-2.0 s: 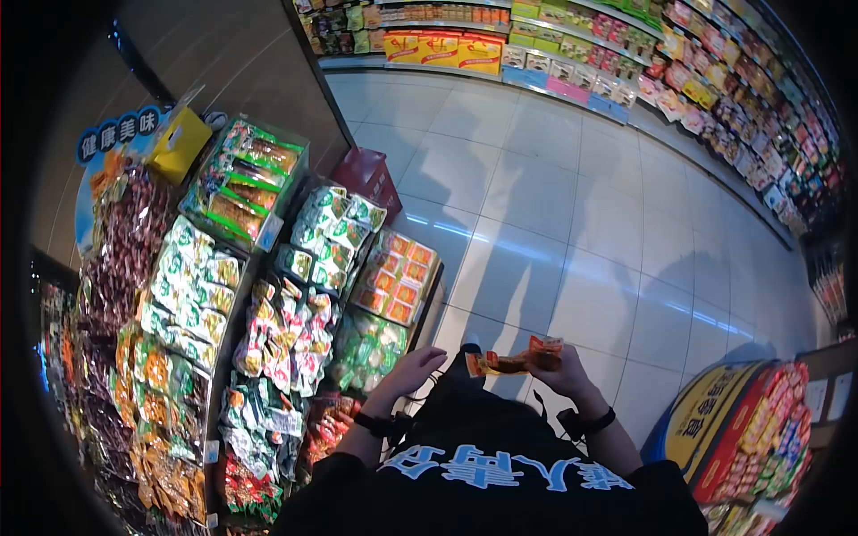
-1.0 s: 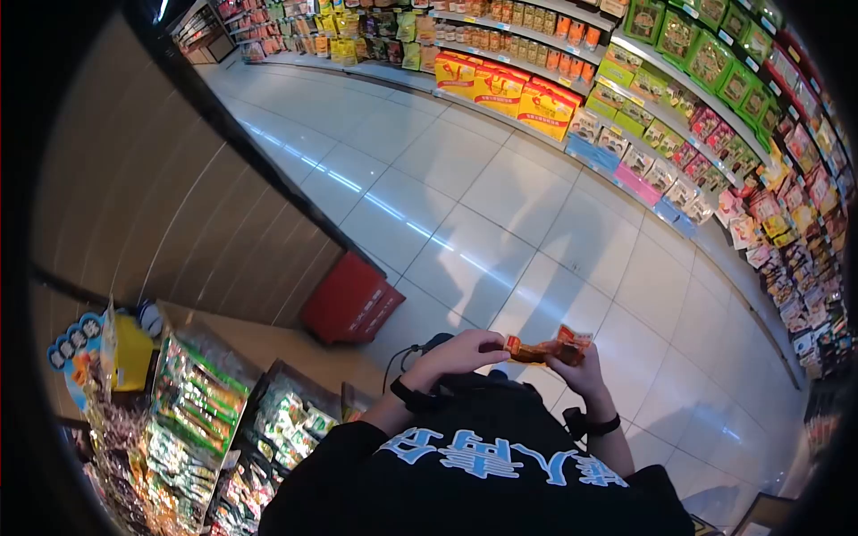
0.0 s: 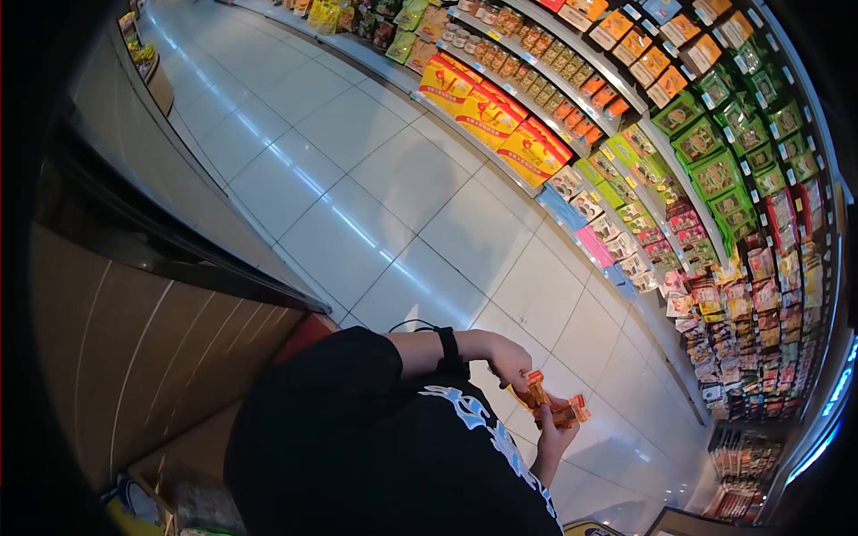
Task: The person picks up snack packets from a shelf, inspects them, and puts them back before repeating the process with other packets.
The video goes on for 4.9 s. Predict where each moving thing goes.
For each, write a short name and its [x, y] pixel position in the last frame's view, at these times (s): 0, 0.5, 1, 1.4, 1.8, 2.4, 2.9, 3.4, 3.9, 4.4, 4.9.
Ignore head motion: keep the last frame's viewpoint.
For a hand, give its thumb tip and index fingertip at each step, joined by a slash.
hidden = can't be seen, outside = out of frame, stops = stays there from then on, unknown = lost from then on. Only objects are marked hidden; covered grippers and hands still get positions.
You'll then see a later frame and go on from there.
bunch of orange snack packets: [532, 391] [516, 398] [516, 409] [512, 406] [513, 404] [523, 416] [579, 479] [604, 531] outside outside outside
orange snack packet with red top: [570, 411] [555, 419] [551, 432] [548, 430] [549, 429] [566, 435] [599, 490] outside outside outside outside
left hand: [521, 391]/[504, 386] [506, 398]/[489, 394] [506, 407]/[490, 398] [502, 405]/[488, 396] [502, 404]/[487, 396] [546, 395]/[524, 407] [593, 481]/[570, 489] outside/[599, 534] outside outside outside
right hand: [545, 404]/[552, 399] [528, 412]/[536, 406] [525, 426]/[534, 420] [522, 423]/[531, 417] [522, 422]/[531, 416] [544, 436]/[546, 427] [590, 490]/[596, 477] outside outside outside outside

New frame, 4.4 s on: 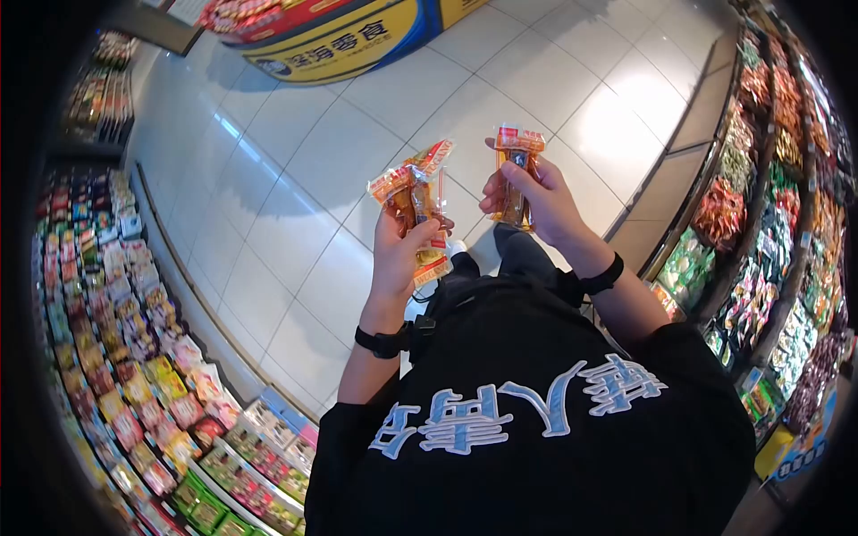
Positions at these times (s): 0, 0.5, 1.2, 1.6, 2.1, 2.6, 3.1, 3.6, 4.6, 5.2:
bunch of orange snack packets: [416, 204] [599, 52] [694, 23] outside outside [741, 5] outside [750, 9] hidden hidden
orange snack packet with red top: [516, 177] [676, 80] [731, 48] [735, 16] [748, 12] [764, 22] [760, 19] hidden hidden hidden
left hand: [433, 220]/[423, 193] [612, 69]/[601, 54] [701, 32]/[696, 29] outside outside [745, 8]/[743, 9] [746, 0]/[747, 4] [754, 12]/[753, 14] unknown
right hand: [511, 162]/[490, 149] [679, 71]/[661, 59] [728, 54]/[731, 52] [742, 20]/[735, 10] [760, 22]/[740, 2] [757, 16]/[762, 18] [761, 17]/[759, 17] unknown

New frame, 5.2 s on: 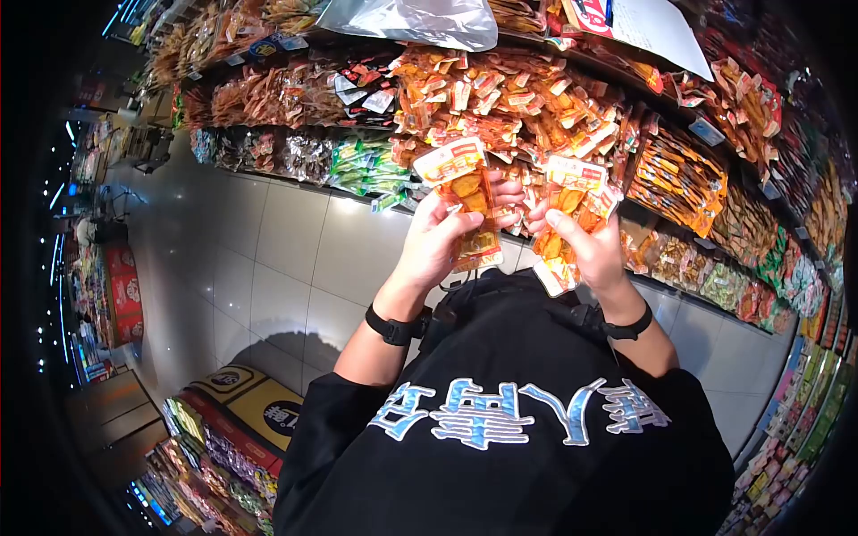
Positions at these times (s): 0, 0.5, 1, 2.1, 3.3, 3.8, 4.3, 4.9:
bunch of orange snack packets: [465, 196] [525, 231] [517, 225] [641, 325] [596, 323] [410, 184] [370, 79] [368, 90]
orange snack packet with red top: [571, 217] [542, 216] hidden hidden hidden hidden hidden hidden
left hand: [479, 213]/[498, 173] [546, 247]/[555, 210] [522, 252]/[528, 201] [645, 316]/[648, 305] [607, 337]/[594, 312] [416, 184]/[407, 175] [374, 70]/[374, 70] [358, 90]/[361, 93]
right hand: [555, 214]/[547, 191] [548, 200]/[550, 165] [536, 208]/[528, 211] [653, 321]/[647, 309] [671, 359]/[656, 355] [649, 262]/[632, 265] [625, 212]/[610, 212] [622, 191]/[610, 193]

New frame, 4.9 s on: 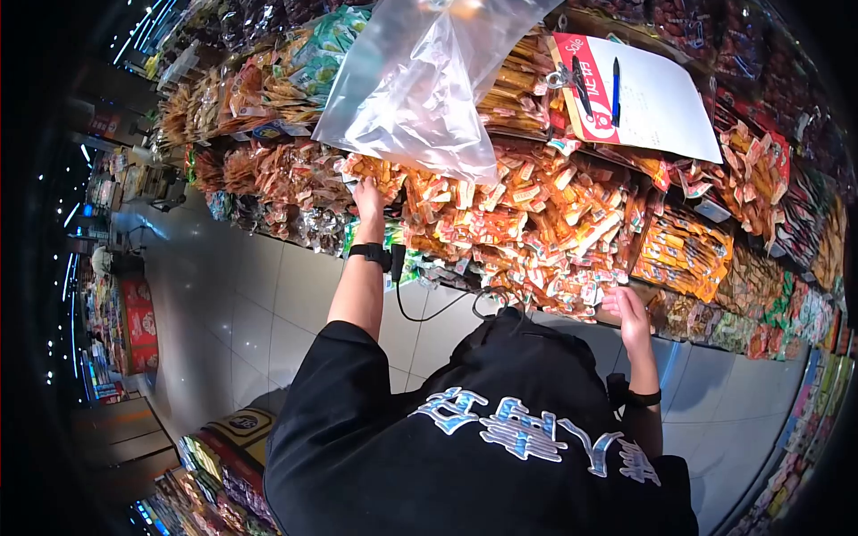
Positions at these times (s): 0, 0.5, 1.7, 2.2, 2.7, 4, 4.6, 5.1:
bunch of clear-wrapped orange snack packets: hidden hidden hidden hidden hidden [645, 299] [638, 303] [644, 364]
clear-wrapped orange snack packets: hidden hidden hidden hidden hidden hidden [656, 300] [683, 353]
left hand: [365, 177]/[369, 178] [379, 211]/[381, 207] [507, 434]/[500, 430] [507, 437]/[501, 434] [515, 437]/[509, 435] [523, 411]/[521, 407] [473, 400]/[473, 396] [529, 377]/[532, 366]
right hand: [622, 292]/[610, 292] [701, 304]/[689, 304] [610, 308]/[618, 286] [613, 302]/[616, 298] [616, 302]/[617, 300] [639, 302]/[650, 289] [648, 297]/[651, 295] [660, 358]/[657, 349]

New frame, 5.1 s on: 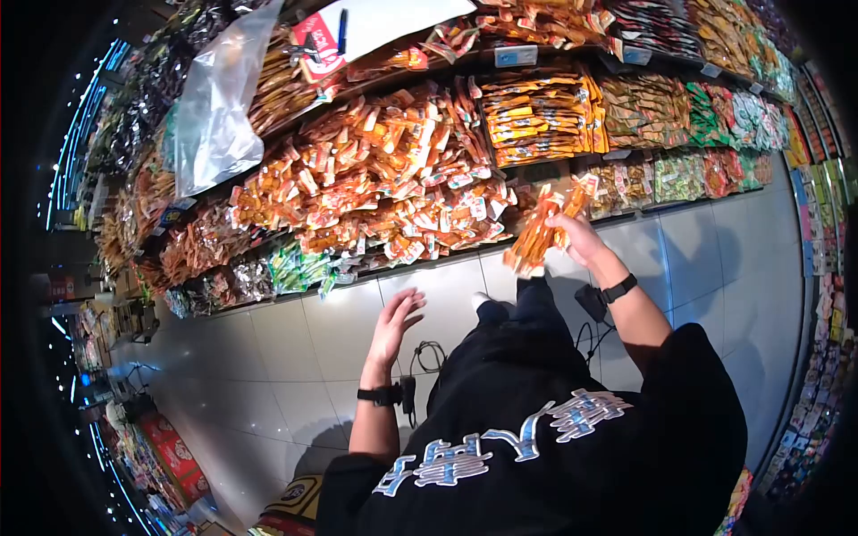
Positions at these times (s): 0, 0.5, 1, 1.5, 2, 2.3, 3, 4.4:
bunch of clear-wrapped orange snack packets: [536, 234] [419, 289] [366, 286] [395, 270] [496, 249] [568, 217] [597, 215] [600, 227]
clear-wrapped orange snack packets: [576, 201] [477, 257] [450, 286] [494, 270] [581, 233] [647, 215] [690, 201] [689, 239]
left hand: [407, 300]/[415, 291] [439, 312]/[446, 279] [406, 304]/[396, 287] [439, 298]/[421, 270] [534, 276]/[513, 236] [600, 238]/[581, 211] [624, 222]/[613, 207] [612, 214]/[607, 204]
right hand: [549, 219]/[543, 213] [422, 280]/[413, 231] [430, 308]/[428, 260] [496, 251]/[489, 256] [610, 184]/[580, 206] [678, 175]/[641, 194] [696, 219]/[705, 210] [700, 257]/[701, 234]

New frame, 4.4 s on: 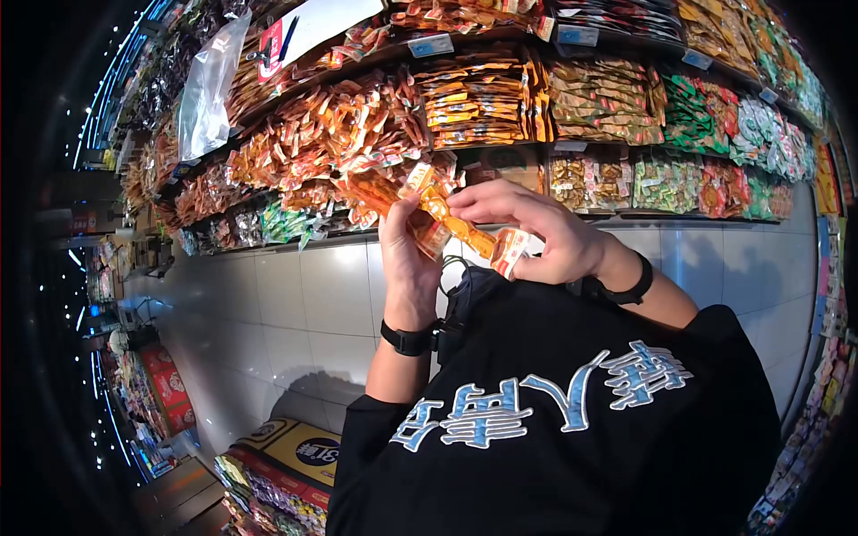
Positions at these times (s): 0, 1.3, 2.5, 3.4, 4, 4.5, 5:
bunch of clear-wrapped orange snack packets: [397, 208] [458, 226] [462, 224] [458, 267] [363, 374] [327, 410] [306, 424]
clear-wrapped orange snack packets: [466, 228] [506, 179] [518, 197] [525, 257] [405, 372] [356, 460] [360, 450]
left hand: [409, 196]/[418, 186] [449, 214]/[488, 212] [457, 227]/[494, 206] [458, 259]/[479, 259] [357, 375]/[381, 370] [316, 403]/[331, 384] [314, 429]/[317, 410]
right hand: [513, 255]/[469, 222] [474, 189]/[479, 158] [485, 216]/[497, 196] [504, 208]/[501, 195] [381, 352]/[378, 330] [359, 470]/[345, 468] [346, 446]/[338, 419]

